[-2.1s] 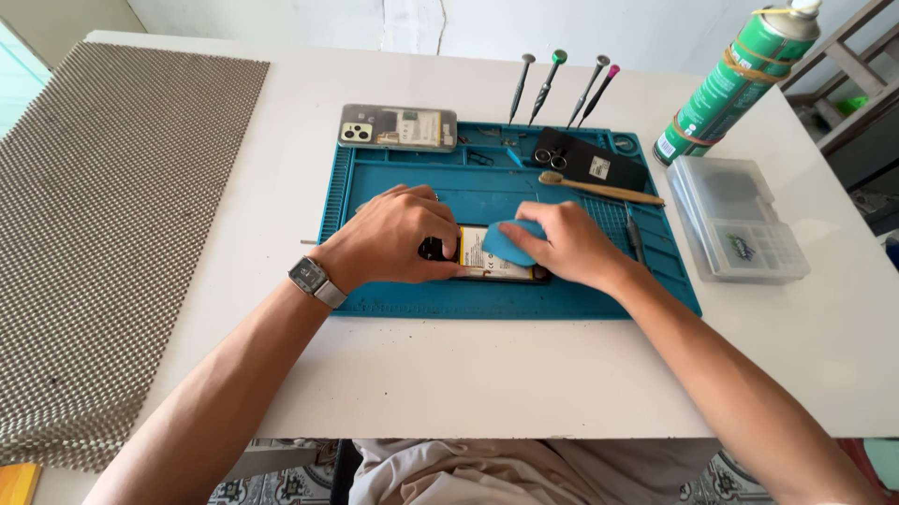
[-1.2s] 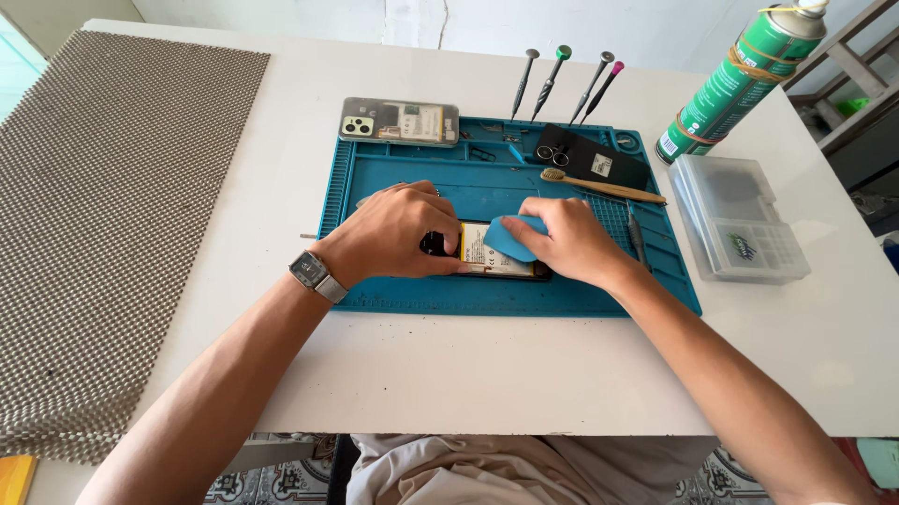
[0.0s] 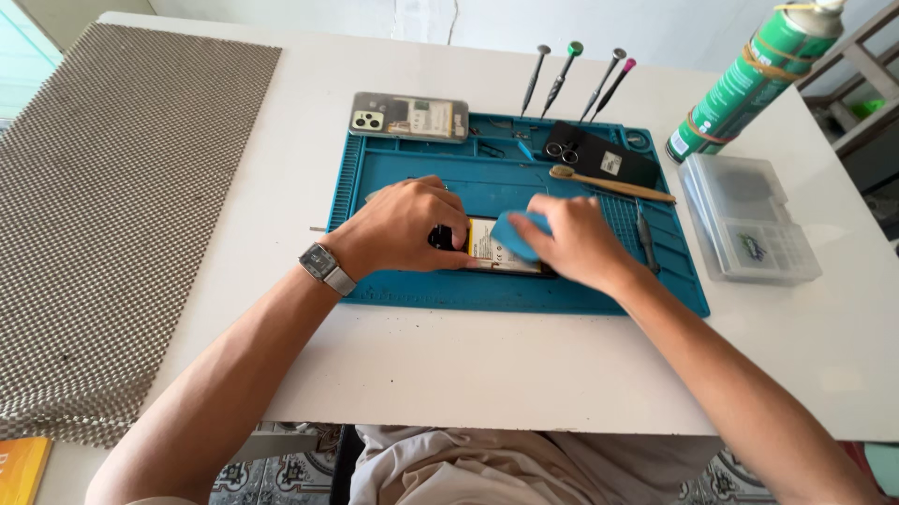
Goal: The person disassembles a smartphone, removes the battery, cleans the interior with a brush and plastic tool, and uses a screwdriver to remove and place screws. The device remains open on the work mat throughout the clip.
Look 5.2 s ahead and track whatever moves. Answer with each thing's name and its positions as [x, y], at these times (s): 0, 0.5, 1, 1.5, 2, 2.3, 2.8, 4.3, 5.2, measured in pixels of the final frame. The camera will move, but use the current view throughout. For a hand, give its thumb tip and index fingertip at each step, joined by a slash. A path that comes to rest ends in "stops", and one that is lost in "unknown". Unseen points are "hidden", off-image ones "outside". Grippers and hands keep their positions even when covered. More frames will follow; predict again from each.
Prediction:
opened black smartphone with exposed battery: [486, 245] [486, 245] [499, 246] [505, 242] [500, 244] [501, 242] [503, 242] [500, 243] [508, 241]
blue plastic pry card: [520, 234] [594, 219] [603, 220] stops
wooden toothbrush: [612, 185] [612, 185] [630, 178] [596, 206] [556, 210] [625, 204] [614, 245] [621, 197] [621, 197]
left hand: [470, 267]/[445, 250] [476, 266]/[450, 250] [474, 285]/[461, 225] [471, 279]/[475, 205] [470, 280]/[468, 212] [467, 280]/[467, 212] [471, 280]/[469, 213] [475, 279]/[455, 239] [476, 275]/[460, 236]
right hand: [511, 223]/[536, 240] [593, 202]/[609, 203] [621, 182]/[628, 180] [564, 207]/[582, 209] [535, 221]/[561, 221] [598, 188]/[632, 199] [591, 208]/[621, 220] [590, 246]/[602, 211] [594, 247]/[617, 213]

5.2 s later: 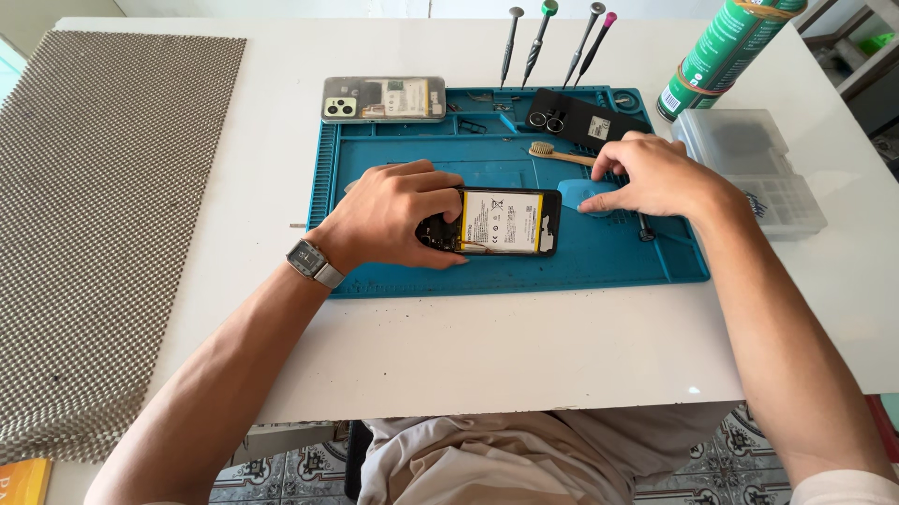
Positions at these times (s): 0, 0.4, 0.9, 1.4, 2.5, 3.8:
blue plastic pry card: [587, 195] [590, 205] [542, 167] [507, 209] [516, 211] [516, 203]
right hand: [582, 218]/[604, 181] [584, 229]/[607, 189] [540, 162]/[535, 142] [503, 211]/[494, 193] [512, 213]/[501, 191] [514, 200]/[504, 175]

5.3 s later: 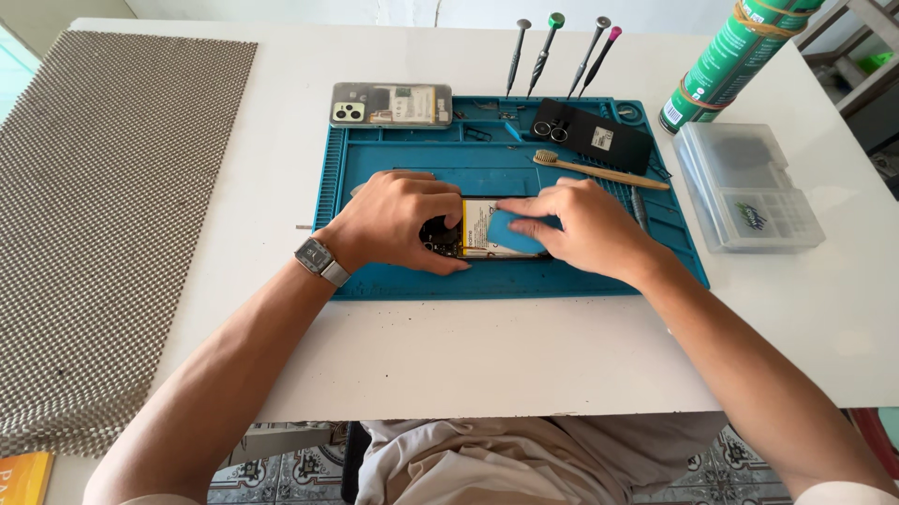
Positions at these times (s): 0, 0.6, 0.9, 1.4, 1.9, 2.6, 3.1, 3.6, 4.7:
blue plastic pry card: [517, 231] [519, 210] [516, 208] [514, 203] [510, 208] [517, 222] [518, 229] [520, 227] [537, 177]
left hand: [463, 266]/[439, 226] [463, 266]/[437, 226] [463, 266]/[437, 227] [461, 265]/[438, 224] [462, 266]/[438, 227] [463, 267]/[439, 228] [464, 265]/[440, 226] [463, 266]/[458, 202] [465, 260]/[478, 165]
right hand: [512, 235]/[496, 208] [517, 212]/[507, 186] [516, 209]/[506, 184] [517, 204]/[509, 180] [515, 210]/[507, 186] [512, 222]/[503, 197] [512, 228]/[505, 203] [512, 227]/[504, 202] [533, 175]/[542, 174]

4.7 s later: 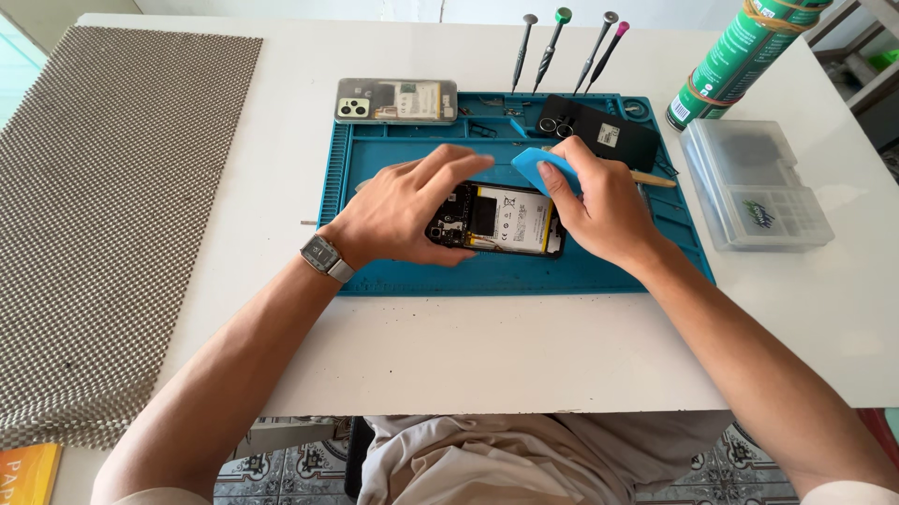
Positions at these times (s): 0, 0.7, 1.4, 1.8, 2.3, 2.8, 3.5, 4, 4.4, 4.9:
opened black smartphone with exposed battery: [494, 217] [502, 228] stops
blue plastic pry card: [544, 171] [559, 188] [539, 199] stops
dark grey precision screwdriver: hidden hidden [657, 207] [669, 148] [634, 157] [569, 147] [401, 122] [399, 139] [412, 115] [420, 107]
left hand: [469, 255]/[483, 160] [480, 265]/[499, 170] [420, 157]/[420, 125] [362, 149]/[358, 141] [404, 175]/[398, 165] [409, 180]/[409, 174] [391, 180]/[402, 179] [388, 178]/[399, 177] [415, 190]/[415, 172] [420, 175]/[412, 169]
right hand: [538, 170]/[547, 169] [554, 189]/[553, 177] [654, 225]/[677, 213] [675, 151]/[677, 138] [621, 164]/[624, 149] [556, 152]/[567, 106] [392, 120]/[399, 84] [388, 140]/[395, 108] [404, 110]/[421, 76] [413, 98]/[430, 65]

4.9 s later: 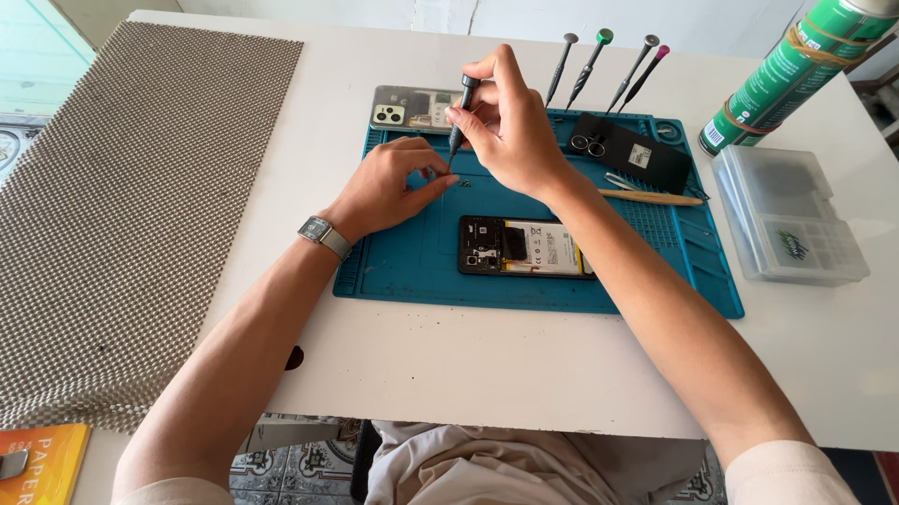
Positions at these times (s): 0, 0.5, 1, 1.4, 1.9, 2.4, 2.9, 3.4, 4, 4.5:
dark grey precision screwdriver: [459, 119] [459, 118] [461, 117] [462, 115] [460, 163] [459, 164] [464, 162] [465, 160] [467, 150] [475, 123]
left hand: [451, 184]/[444, 177] [450, 179]/[440, 178] [448, 178]/[444, 174] [442, 173]/[442, 169] [418, 162]/[426, 167] [419, 162]/[427, 168] [421, 162]/[428, 168] [421, 163]/[429, 169] [442, 208]/[447, 188] [460, 191]/[463, 185]
right hand: [452, 111]/[471, 80] [449, 111]/[471, 78] [447, 110]/[469, 78] [450, 108]/[470, 74] [445, 165]/[455, 127] [442, 165]/[454, 125] [450, 157]/[462, 122] [451, 154]/[465, 120] [457, 144]/[472, 109] [468, 114]/[486, 76]

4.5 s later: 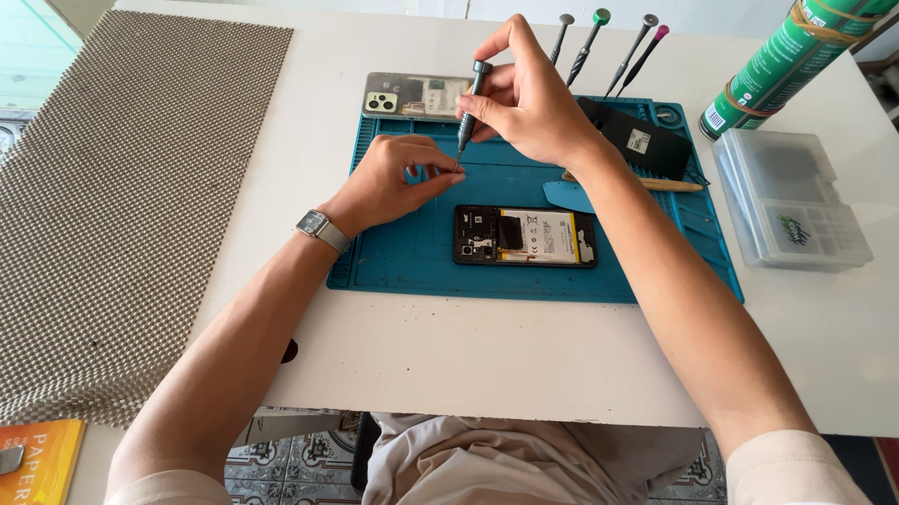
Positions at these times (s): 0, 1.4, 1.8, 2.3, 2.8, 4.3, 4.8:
dark grey precision screwdriver: [471, 109] [459, 111] [464, 114] [458, 152] [456, 155] [457, 174] [446, 177]
left hand: [457, 179]/[459, 173] [454, 175]/[443, 178] [419, 130]/[437, 154] [417, 128]/[430, 159] [419, 128]/[428, 161] [445, 197]/[438, 168] [448, 211]/[442, 163]
right hand: [463, 100]/[482, 60] [447, 107]/[468, 67] [450, 109]/[473, 67] [441, 152]/[455, 113] [440, 156]/[454, 117] [448, 159]/[473, 154] [439, 169]/[447, 163]

